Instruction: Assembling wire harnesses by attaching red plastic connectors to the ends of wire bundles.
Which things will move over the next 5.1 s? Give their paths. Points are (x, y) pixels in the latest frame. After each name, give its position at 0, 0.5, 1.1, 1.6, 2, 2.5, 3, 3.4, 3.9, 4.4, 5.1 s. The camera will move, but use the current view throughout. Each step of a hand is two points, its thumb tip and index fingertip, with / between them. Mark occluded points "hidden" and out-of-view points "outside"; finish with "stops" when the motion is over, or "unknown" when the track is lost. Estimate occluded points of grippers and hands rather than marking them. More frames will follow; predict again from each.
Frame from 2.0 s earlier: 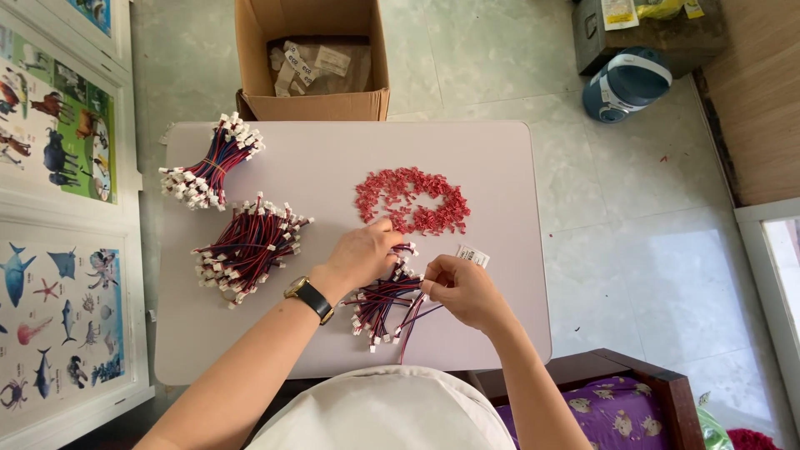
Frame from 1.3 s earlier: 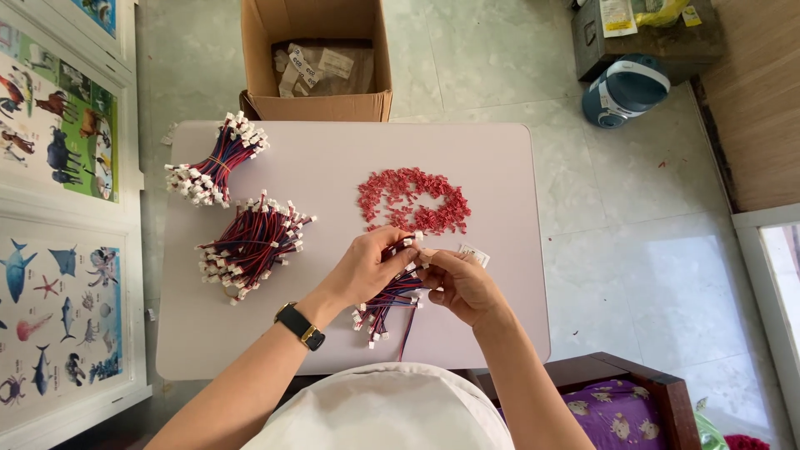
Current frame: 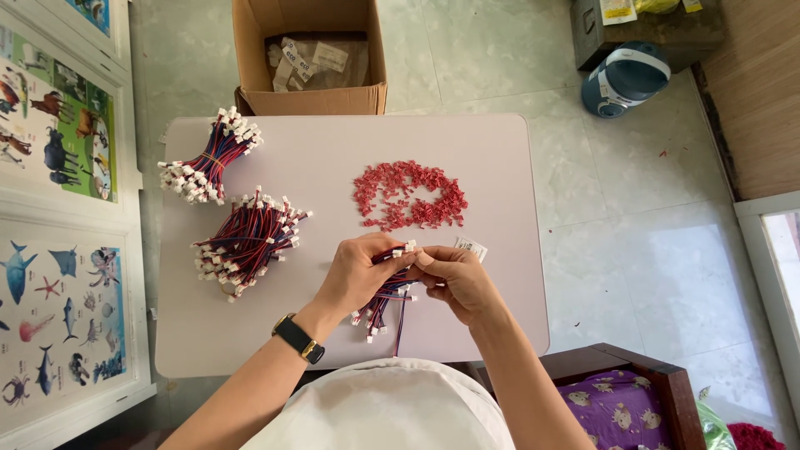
small bunch of red and blue wires with white plugs: (390, 254) (383, 243) (357, 219) (381, 228) (386, 228) (383, 224) (387, 244) (377, 241) (375, 250) (373, 245) (389, 228)
single red and blue wire with white plugs: (418, 304) (418, 304) (413, 306) (411, 307) (407, 308) (393, 284) hidden hidden hidden hidden hidden
left hand: (412, 259)/(413, 258) (413, 259)/(409, 258) (378, 211)/(381, 208) (385, 236)/(382, 230) (385, 236)/(382, 231) (389, 232)/(390, 231) (416, 246)/(410, 260) (400, 245)/(408, 240) (395, 255)/(405, 252) (398, 259)/(403, 261) (388, 238)/(388, 227)
right hand: (415, 254)/(411, 257) (411, 253)/(408, 254) (384, 298)/(363, 248) (444, 307)/(434, 299) (438, 305)/(436, 301) (427, 265)/(424, 267) (423, 248)/(417, 247) (424, 246)/(417, 241) (420, 245)/(412, 252) (417, 245)/(410, 253) (408, 302)/(409, 298)

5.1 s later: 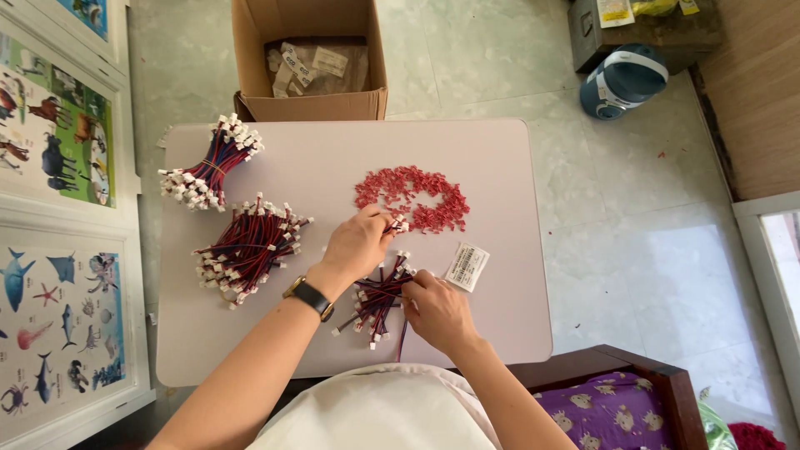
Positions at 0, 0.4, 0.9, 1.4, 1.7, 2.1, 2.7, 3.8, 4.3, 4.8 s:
small bunch of red and blue wires with white plugs: (389, 228) (394, 226) (375, 251) (374, 253) (366, 245) (367, 252) (383, 226) (369, 254) (372, 260) (376, 242)
left hand: (388, 238)/(388, 227) (396, 232)/(391, 222) (402, 257)/(407, 253) (400, 257)/(407, 256) (395, 261)/(400, 264) (385, 268)/(367, 278) (382, 231)/(379, 233) (393, 264)/(393, 262) (398, 266)/(397, 270) (412, 259)/(391, 266)
right hand: (408, 301)/(409, 297) (412, 302)/(407, 295) (412, 257)/(409, 252) (409, 252)/(403, 257) (409, 254)/(402, 256) (403, 281)/(403, 279) (406, 303)/(406, 297) (404, 258)/(410, 238) (409, 259)/(402, 261) (400, 255)/(396, 254)

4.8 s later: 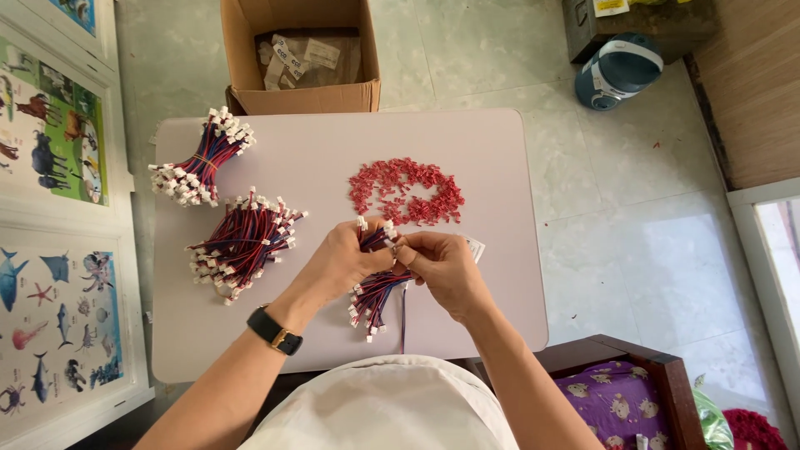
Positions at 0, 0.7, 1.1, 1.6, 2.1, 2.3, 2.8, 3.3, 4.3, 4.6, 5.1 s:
small bunch of red and blue wires with white plugs: (372, 238) (398, 219) (387, 209) (387, 232) (373, 231) (375, 228) (370, 225) (378, 234) (374, 252) (376, 253) (374, 234)
left hand: (410, 253)/(388, 261) (396, 224)/(398, 222) (396, 219)/(383, 221) (404, 253)/(400, 243) (405, 247)/(397, 246) (407, 240)/(399, 246) (402, 240)/(396, 240) (401, 243)/(396, 244) (397, 262)/(398, 248) (398, 260)/(404, 249) (406, 250)/(408, 243)
right hand: (398, 250)/(394, 250) (431, 269)/(424, 267) (436, 266)/(430, 267) (408, 252)/(406, 254) (406, 244)/(404, 248) (405, 243)/(402, 251) (407, 246)/(405, 245) (406, 248)/(403, 250) (410, 247)/(404, 256) (413, 247)/(404, 253) (404, 238)/(399, 244)

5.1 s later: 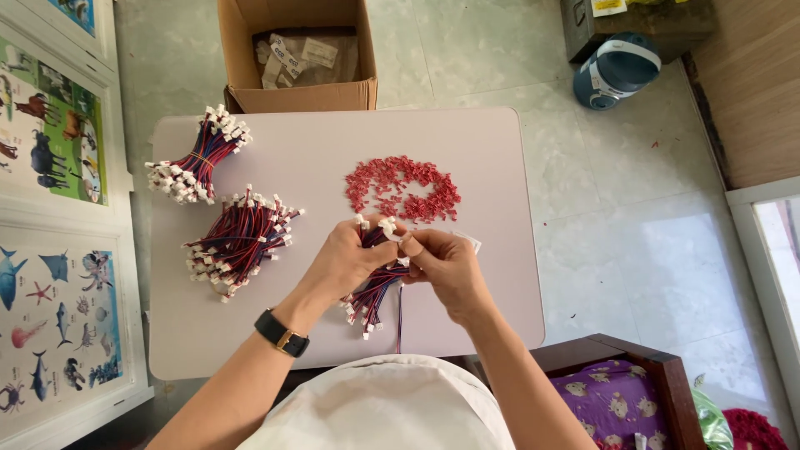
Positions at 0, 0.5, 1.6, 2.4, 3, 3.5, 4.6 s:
small bunch of red and blue wires with white plugs: (374, 234) (388, 237) (373, 241) (368, 236) (413, 227) (402, 218) (369, 228)
left hand: (405, 250)/(407, 243) (385, 248)/(385, 236) (394, 257)/(398, 252) (402, 253)/(399, 256) (413, 240)/(408, 229) (421, 231)/(407, 246) (386, 231)/(384, 234)
right hand: (403, 238)/(399, 244) (428, 277)/(428, 274) (413, 244)/(415, 229) (402, 250)/(399, 253) (432, 292)/(433, 282) (423, 245)/(418, 246) (412, 239)/(408, 240)

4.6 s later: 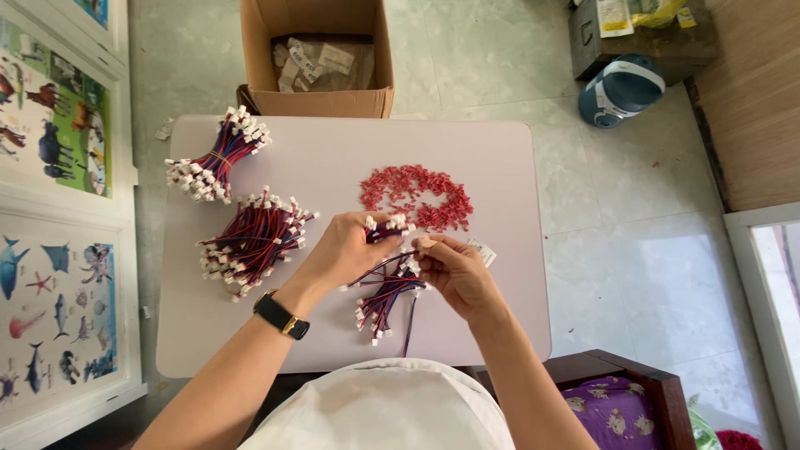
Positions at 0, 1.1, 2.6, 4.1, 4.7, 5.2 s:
small bunch of red and blue wires with white plugs: (381, 230) (384, 238) (386, 237) (416, 223) (402, 244) (393, 252)
left hand: (399, 234)/(396, 237) (406, 254)/(409, 254) (412, 261)/(407, 252) (423, 239)/(419, 244) (428, 252)/(426, 256) (416, 263)/(418, 257)
right hand: (422, 243)/(417, 243) (407, 258)/(406, 259) (417, 253)/(411, 256) (441, 259)/(434, 261) (433, 254)/(428, 251) (434, 256)/(428, 258)

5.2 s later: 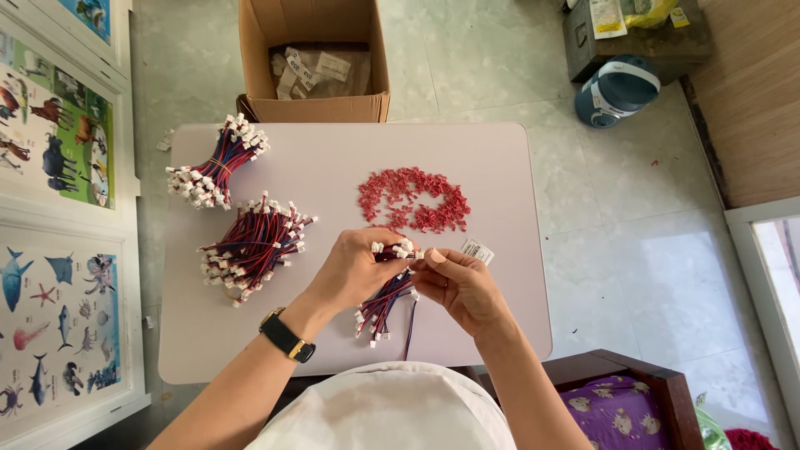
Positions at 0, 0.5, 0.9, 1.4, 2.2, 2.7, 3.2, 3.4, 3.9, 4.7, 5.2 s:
small bunch of red and blue wires with white plugs: (389, 251) (389, 250) (386, 249) (386, 239) (364, 221) (369, 230) (362, 218) (361, 219) (374, 242) (377, 245) (380, 232)
single red and blue wire with white plugs: (410, 329) (410, 329) (410, 329) (410, 329) (415, 320) (388, 296) (372, 291) (363, 266) hidden hidden hidden
left hand: (412, 262)/(414, 256) (415, 257)/(413, 261) (412, 260)/(411, 264) (411, 260)/(413, 250) (368, 232)/(363, 229) (369, 242)/(362, 237) (371, 233)/(361, 233) (389, 240)/(378, 233) (398, 260)/(393, 256) (392, 263)/(391, 267) (373, 242)/(372, 237)
right hand: (431, 255)/(425, 258) (422, 251)/(416, 252) (422, 254)/(417, 256) (408, 252)/(406, 256) (424, 300)/(426, 290) (411, 281)/(406, 276) (403, 266)/(396, 263) (400, 263)/(395, 257) (405, 254)/(404, 255) (410, 250)/(410, 251) (427, 275)/(429, 272)

